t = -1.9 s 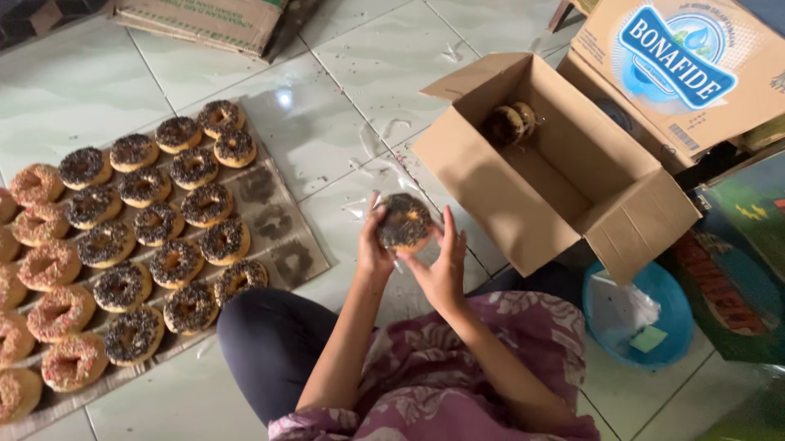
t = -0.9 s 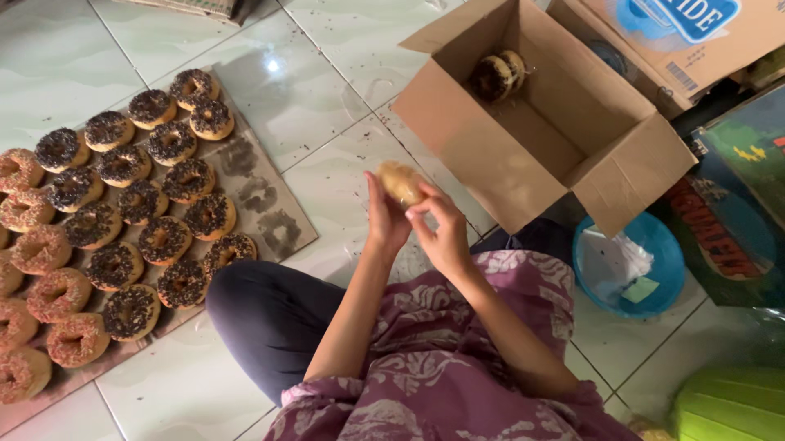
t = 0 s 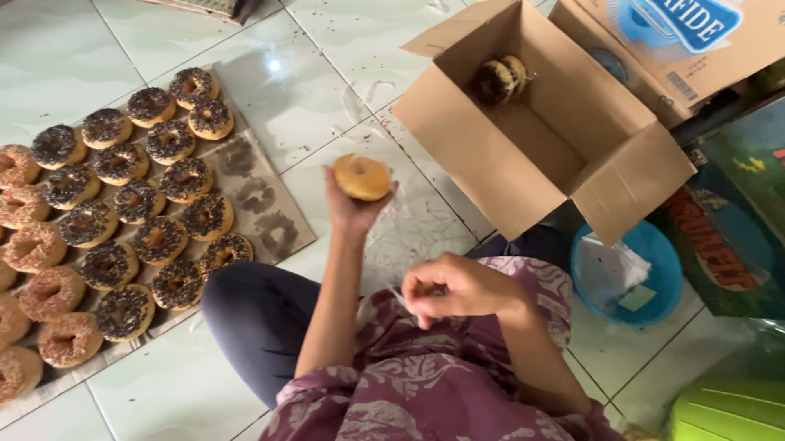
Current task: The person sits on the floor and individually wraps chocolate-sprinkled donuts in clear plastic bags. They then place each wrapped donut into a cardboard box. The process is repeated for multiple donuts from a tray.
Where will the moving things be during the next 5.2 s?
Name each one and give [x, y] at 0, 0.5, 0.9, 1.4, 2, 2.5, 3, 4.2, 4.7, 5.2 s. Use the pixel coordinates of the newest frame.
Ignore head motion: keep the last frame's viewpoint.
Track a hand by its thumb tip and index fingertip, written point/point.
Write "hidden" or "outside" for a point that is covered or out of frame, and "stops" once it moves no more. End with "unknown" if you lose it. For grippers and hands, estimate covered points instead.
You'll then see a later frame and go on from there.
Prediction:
chocolate-sprinkled donut: [362, 176] [390, 186] [435, 219] [434, 204] [447, 209] [427, 190] [495, 72] [480, 88] stops
clear plastic bag: [363, 178] [390, 185] [435, 215] [434, 199] [447, 204] [430, 184] [495, 68] [480, 88] stops
left hand: [324, 168]/[364, 157] [357, 172]/[395, 164] [406, 188]/[416, 191] [396, 168]/[397, 174] [403, 175]/[398, 176] [387, 165]/[410, 161] [388, 169]/[381, 165] [401, 204]/[408, 209] [413, 213]/[421, 218] [506, 248]/[476, 189]
right hand: [419, 289]/[421, 290] [416, 210]/[419, 200] [455, 187]/[464, 186] [471, 187]/[466, 181] [483, 179]/[482, 181] [511, 176]/[514, 165] [492, 85]/[512, 66] [600, 248]/[625, 259] [631, 254]/[636, 257] [522, 238]/[525, 232]

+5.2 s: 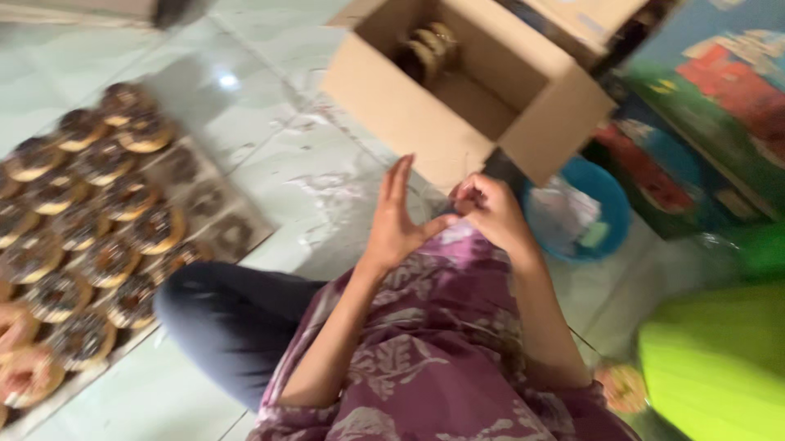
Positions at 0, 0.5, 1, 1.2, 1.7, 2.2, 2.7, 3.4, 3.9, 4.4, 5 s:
chocolate-sprinkled donut: [146, 131] [146, 131] [146, 131] [146, 131] [146, 131] [146, 131] [146, 131] [146, 131] [147, 133] [275, 137] [335, 176]
clear plastic bag: [456, 229] [353, 216] [357, 214] [330, 211] [324, 206] [329, 199] [312, 201] [181, 181] [200, 181] [223, 162] [349, 197]
left hand: [442, 215]/[404, 163] [340, 201]/[327, 177] [340, 186]/[349, 190] [340, 185]/[349, 186] [338, 209]/[350, 192] [304, 184]/[329, 171] [283, 181]/[295, 175] [127, 192]/[162, 172] [150, 194]/[180, 174] [176, 172]/[202, 159] [335, 188]/[346, 170]
right hand: [460, 204]/[462, 197] [366, 194]/[361, 189] [385, 181]/[366, 204] [364, 194]/[354, 207] [345, 220]/[326, 206] [332, 208]/[313, 182] [329, 224]/[324, 223] [209, 171]/[204, 137] [167, 159]/[171, 114] [306, 156]/[323, 114] [351, 202]/[378, 152]

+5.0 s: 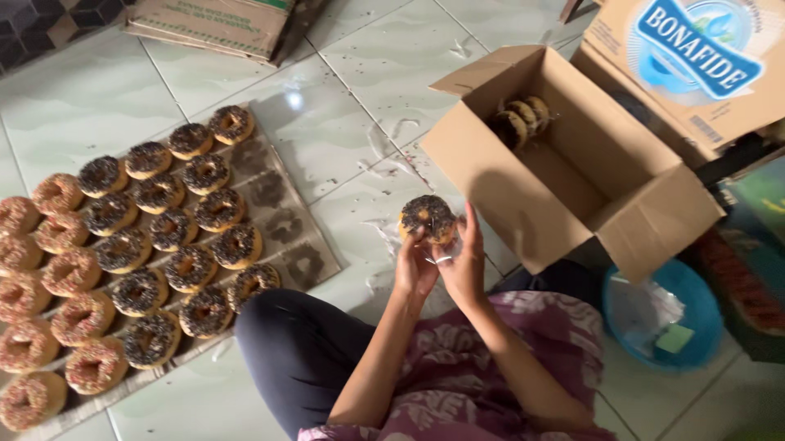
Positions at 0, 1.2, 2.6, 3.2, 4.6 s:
chocolate-sprinkled donut: [427, 220] [420, 227] [469, 272] [476, 255] [512, 115]
clear plastic bag: [429, 240] [419, 231] [467, 269] [473, 248] [510, 115]
left hand: [417, 229]/[428, 214] [377, 214]/[423, 206] [433, 240]/[443, 244] [441, 220]/[442, 223] [463, 197]/[448, 189]
right hand: [431, 246]/[470, 205] [428, 286]/[429, 276] [479, 239]/[481, 239] [511, 242]/[506, 234] [510, 136]/[526, 114]

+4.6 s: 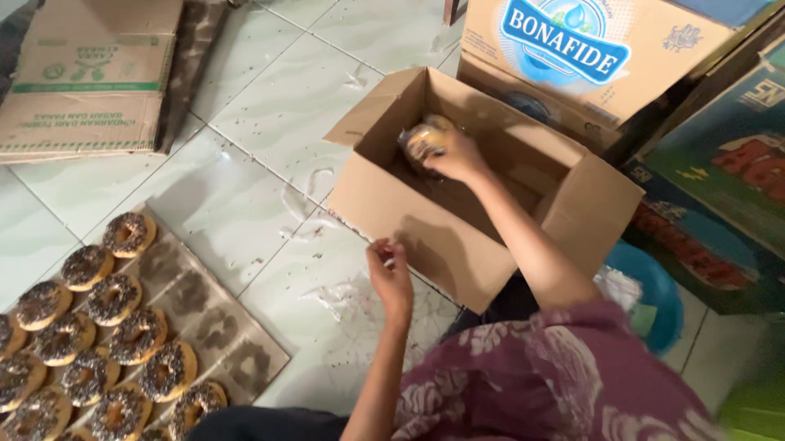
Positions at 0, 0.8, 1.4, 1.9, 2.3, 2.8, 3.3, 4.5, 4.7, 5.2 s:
chocolate-sprinkled donut: [426, 143] [417, 168] stops
clear plastic bag: [424, 142] [417, 168] stops
clear plastic bag: hidden hidden hidden [619, 292] [502, 324] [405, 294] [410, 304] [381, 346] [391, 312] [345, 296]
left hand: [398, 246]/[381, 241] [383, 261]/[380, 258] [377, 282]/[374, 280] [397, 283]/[394, 279] [482, 317]/[439, 264] [391, 300]/[389, 284] [392, 304]/[396, 317] [403, 296]/[426, 285] [361, 286]/[381, 270] [318, 273]/[328, 263]
right hand: [431, 164]/[441, 136] [487, 137]/[507, 133] [582, 301]/[601, 305] [630, 290]/[634, 287] [500, 307]/[506, 305] [439, 283]/[422, 272] [427, 282]/[427, 286] [420, 366]/[350, 342] [391, 350]/[368, 287] [328, 366]/[327, 306]

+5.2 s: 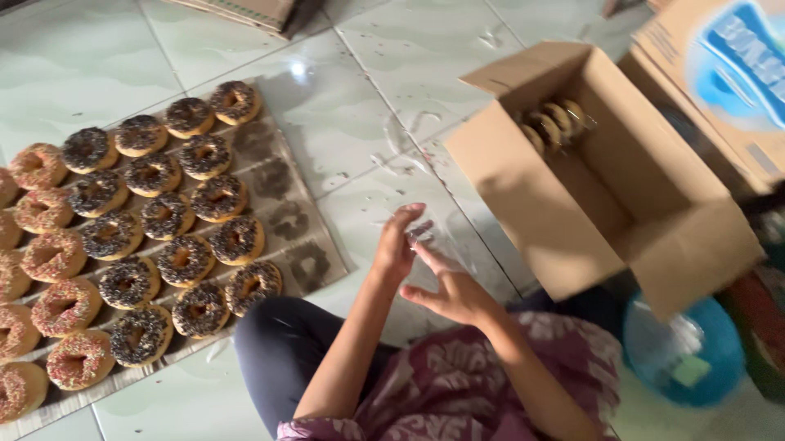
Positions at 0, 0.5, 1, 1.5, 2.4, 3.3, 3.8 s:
chocolate-sprinkled donut: [234, 102] [234, 102] [248, 85] [379, 158] [516, 286] [467, 272] [471, 287]
clear plastic bag: [429, 239] [302, 187] [295, 185] [325, 195] [483, 284] [452, 255] [454, 270]
left hand: [407, 210]/[416, 204] [256, 182]/[275, 176] [245, 188]/[270, 179] [286, 188]/[307, 183] [463, 263]/[487, 247] [448, 253]/[444, 236] [408, 239]/[459, 234]
right hand: [403, 293]/[413, 242] [304, 160]/[323, 129] [251, 122]/[278, 87] [399, 199]/[437, 158] [481, 285]/[557, 251] [513, 262]/[497, 265] [470, 318]/[467, 313]

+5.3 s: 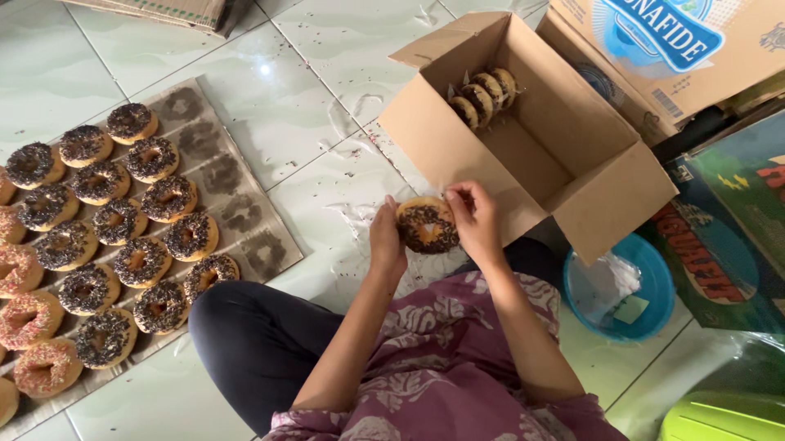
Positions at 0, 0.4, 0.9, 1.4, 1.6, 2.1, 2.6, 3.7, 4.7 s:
chocolate-sprinkled donut: [427, 225] [430, 227] [440, 223] [437, 219] [443, 217] [449, 225] [445, 208] [449, 107] [465, 122]
clear plastic bag: [427, 223] [432, 218] [440, 217] [437, 216] [443, 214] [450, 223] [447, 201] [447, 107] [465, 122]
left hand: [388, 201]/[400, 204] [394, 194]/[401, 198] [402, 187]/[405, 191] [410, 195]/[407, 200] [409, 196]/[407, 201] [406, 187]/[430, 187] [389, 180]/[413, 179] [438, 163]/[447, 127] [447, 208]/[443, 179]
right hand: [451, 194]/[450, 194] [454, 200]/[453, 197] [475, 210]/[468, 204] [475, 218]/[470, 202] [479, 212]/[476, 207] [484, 193]/[477, 190] [460, 222]/[464, 195] [433, 107]/[447, 82] [590, 272]/[589, 273]

